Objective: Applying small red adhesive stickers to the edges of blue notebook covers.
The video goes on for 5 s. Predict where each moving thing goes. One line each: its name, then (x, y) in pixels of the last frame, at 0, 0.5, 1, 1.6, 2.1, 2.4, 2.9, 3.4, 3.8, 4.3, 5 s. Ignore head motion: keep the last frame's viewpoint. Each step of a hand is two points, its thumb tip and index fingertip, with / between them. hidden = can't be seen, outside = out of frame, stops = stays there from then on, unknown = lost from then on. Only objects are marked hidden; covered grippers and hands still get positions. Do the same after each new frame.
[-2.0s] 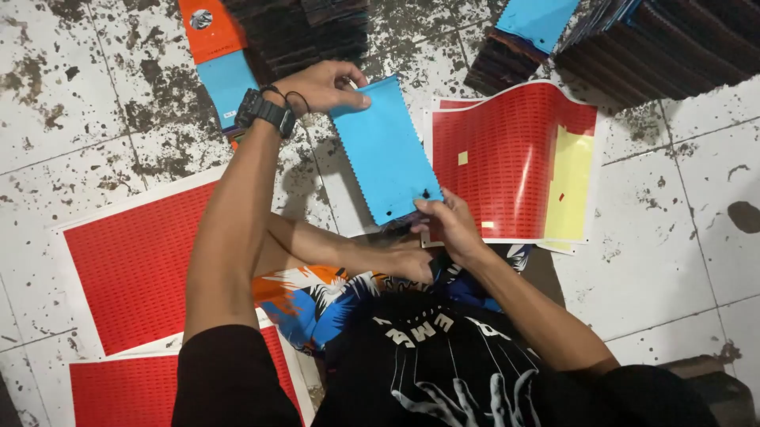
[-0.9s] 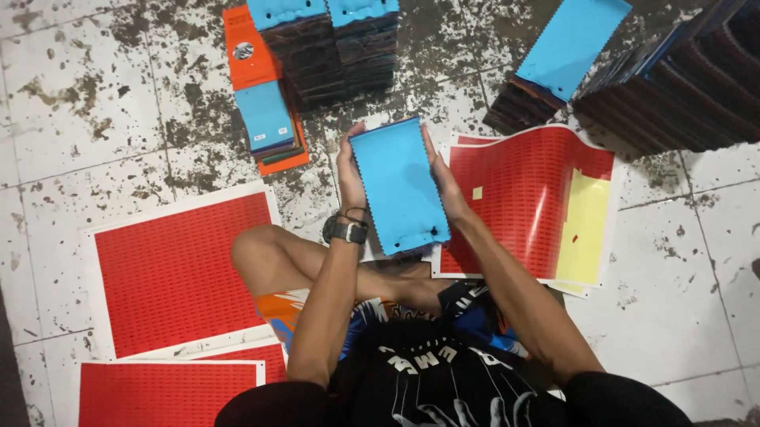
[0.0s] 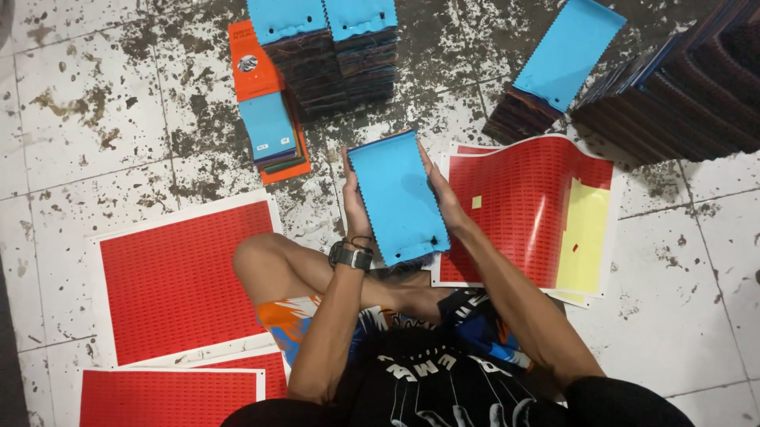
red sticker sheet with narrow yellow patch: (527, 215) (527, 215) (527, 215) (527, 215) (527, 215) (527, 215) (527, 215) (527, 215) (527, 205) (541, 209) (556, 196)
left hand: (347, 174)/(337, 150) (348, 169)/(337, 147) (362, 177)/(347, 152) (355, 177)/(339, 159) (354, 180)/(339, 164) (357, 179)/(340, 163) (360, 173)/(342, 159) (389, 189)/(393, 183) (490, 294)/(519, 250) (504, 280)/(530, 248) (539, 235)/(563, 210)
right hand: (440, 162)/(425, 142) (424, 169)/(418, 141) (424, 176)/(423, 144) (421, 175)/(421, 143) (423, 174)/(421, 145) (425, 173)/(424, 145) (421, 172)/(423, 142) (462, 196)/(469, 197) (533, 239)/(541, 212) (557, 270)/(565, 264) (542, 260)/(546, 255)

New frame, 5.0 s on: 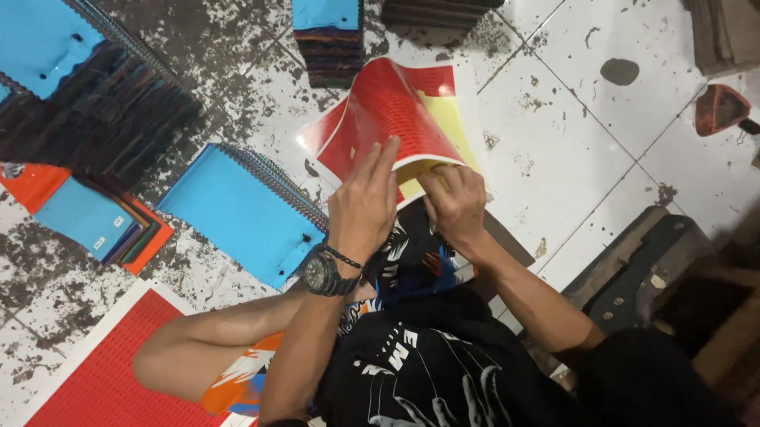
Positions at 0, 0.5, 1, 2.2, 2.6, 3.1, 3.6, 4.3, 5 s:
red sticker sheet with narrow yellow patch: (389, 125) (376, 119) (378, 140) (343, 202) stops
half red, half yellow sticker sheet: (416, 180) (404, 203) (577, 191) (399, 151) (412, 152) (411, 146) (411, 146) (410, 141) (406, 134)
left hand: (391, 175)/(397, 138) (376, 147)/(382, 116) (384, 193)/(397, 163) (407, 259)/(419, 251) (413, 224)/(406, 181) (397, 208)/(393, 173) (386, 194)/(386, 190) (413, 216)/(408, 174) (426, 217)/(439, 201)
right hand: (423, 186)/(423, 178) (412, 209)/(402, 205) (559, 119)/(528, 110) (429, 245)/(418, 214) (419, 180)/(421, 148) (403, 167)/(397, 139) (407, 165)/(399, 139) (435, 171)/(436, 163) (435, 216)/(445, 209)

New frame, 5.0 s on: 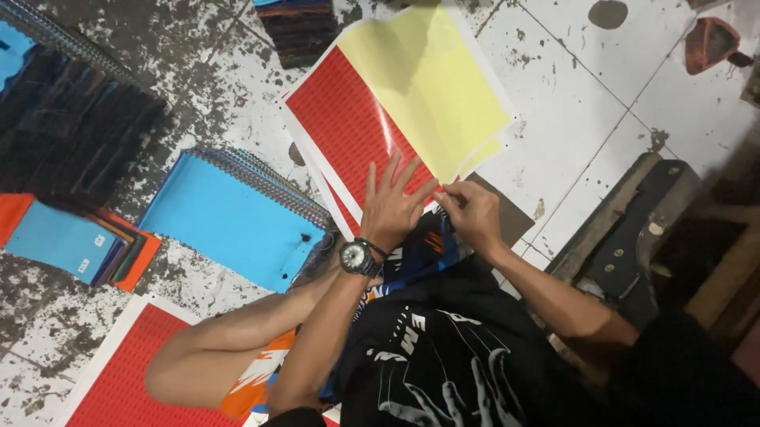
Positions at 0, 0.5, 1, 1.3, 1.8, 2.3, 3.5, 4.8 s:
left hand: (424, 198)/(436, 180) (445, 191)/(434, 173) (427, 200)/(432, 166) (427, 199)/(432, 162) (418, 177)/(399, 148) (424, 194)/(430, 146) (440, 182)/(391, 130) (411, 174)/(390, 127)
right hand: (434, 196)/(443, 187) (453, 180)/(454, 172) (428, 193)/(437, 184) (428, 190)/(436, 185) (432, 185)/(439, 172) (424, 187)/(431, 182) (444, 184)/(441, 167) (424, 169)/(429, 169)

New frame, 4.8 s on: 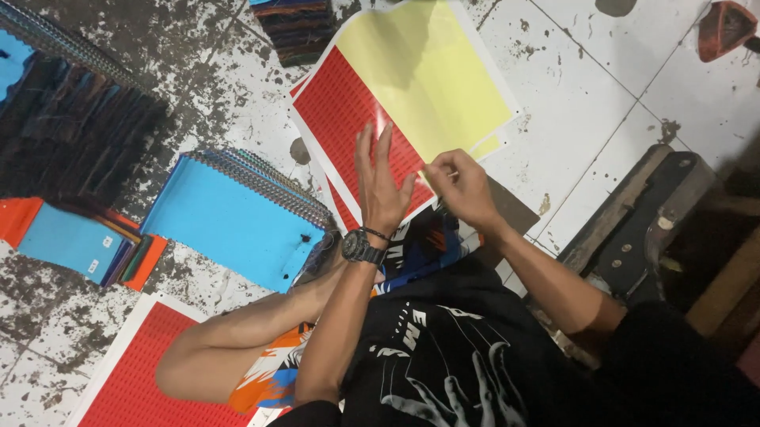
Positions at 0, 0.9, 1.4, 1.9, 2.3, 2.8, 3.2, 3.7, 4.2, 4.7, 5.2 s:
stack of blue zigzag-edged booklets: (232, 222) (232, 222) (232, 222) (232, 222) (232, 222) (232, 222) (232, 222) (232, 222) (239, 230) (240, 230) (232, 241)
small red sticker: hidden hidden hidden hidden (192, 244) (184, 270) (176, 231) (168, 218) hidden hidden hidden
left hand: (412, 172)/(389, 124) (407, 161)/(376, 109) (392, 123)/(351, 100) (282, 139)/(312, 99) (127, 259)/(215, 234) (111, 296)/(185, 264) (131, 283)/(142, 256) (173, 263)/(161, 244) (185, 254)/(155, 231) (154, 271)/(92, 259) (169, 262)/(110, 239)
right hand: (425, 166)/(430, 166) (414, 171)/(422, 161) (427, 163)/(433, 164) (380, 135)/(383, 113) (219, 219)/(215, 212) (204, 254)/(196, 251) (182, 228)/(186, 223) (177, 211)/(175, 209) (172, 202)/(159, 178) (194, 209)/(206, 205) (177, 245)/(179, 243)

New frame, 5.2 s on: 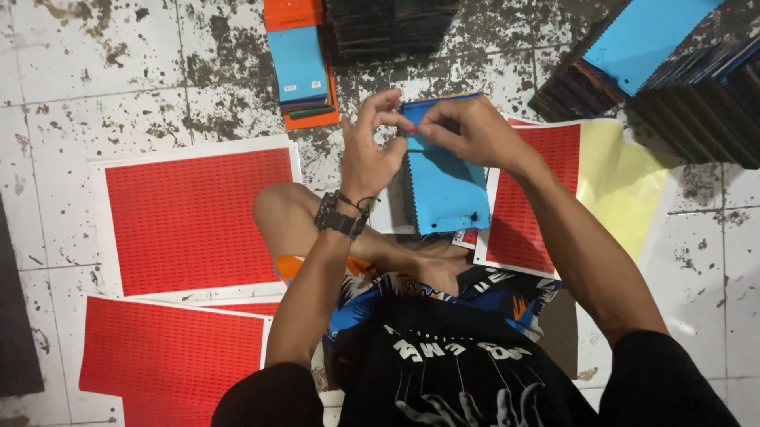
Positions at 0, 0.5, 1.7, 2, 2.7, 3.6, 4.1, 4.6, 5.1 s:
small red sticker: hidden hidden (407, 126) (417, 114) hidden hidden hidden hidden hidden
small red sticker: hidden hidden hidden hidden hidden (407, 119) (412, 129) (421, 113) (418, 111)
left hand: (398, 138)/(399, 90) (384, 130)/(405, 121) (388, 133)/(393, 84) (374, 127)/(393, 113) (390, 131)/(414, 110) (394, 123)/(400, 91) (395, 124)/(403, 93) (390, 130)/(411, 118) (386, 133)/(408, 111)
right hand: (421, 134)/(420, 134) (426, 117)/(424, 117) (421, 132)/(417, 130) (431, 119)/(427, 120) (427, 111)/(431, 101) (428, 135)/(426, 135) (427, 135)/(423, 137) (426, 116)/(423, 119) (426, 104)/(431, 98)

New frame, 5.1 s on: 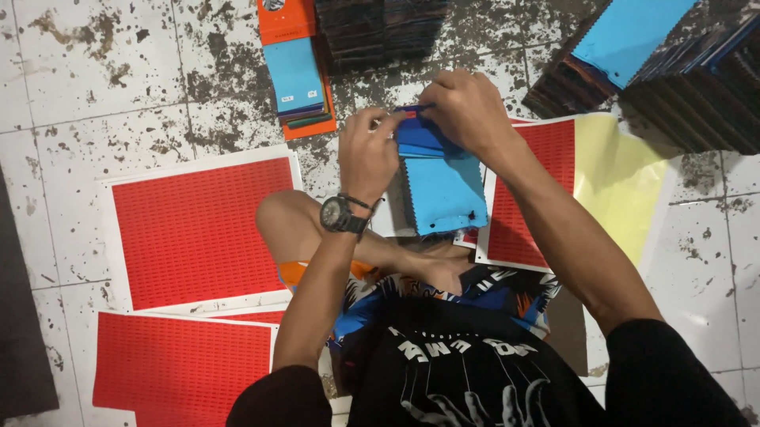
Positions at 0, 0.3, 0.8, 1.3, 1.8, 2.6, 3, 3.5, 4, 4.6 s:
small red sticker: hidden hidden (412, 139) (410, 116) hidden hidden hidden hidden hidden hidden
small red sticker: hidden hidden hidden hidden hidden hidden (413, 144) (409, 114) hidden hidden
left hand: (380, 136)/(401, 114) (370, 129)/(381, 106) (411, 88)/(410, 76) (368, 119)/(382, 112) (385, 127)/(405, 119) (403, 86)/(410, 73) (394, 84)/(397, 75) (374, 122)/(387, 116) (389, 133)/(403, 119) (380, 130)/(407, 111)
right hand: (418, 106)/(423, 100) (420, 111)/(437, 116) (418, 145)/(412, 141) (417, 119)/(417, 121) (422, 122)/(428, 118) (417, 147)/(404, 137) (419, 151)/(415, 146) (419, 117)/(418, 118) (423, 122)/(426, 120) (439, 140)/(441, 140)

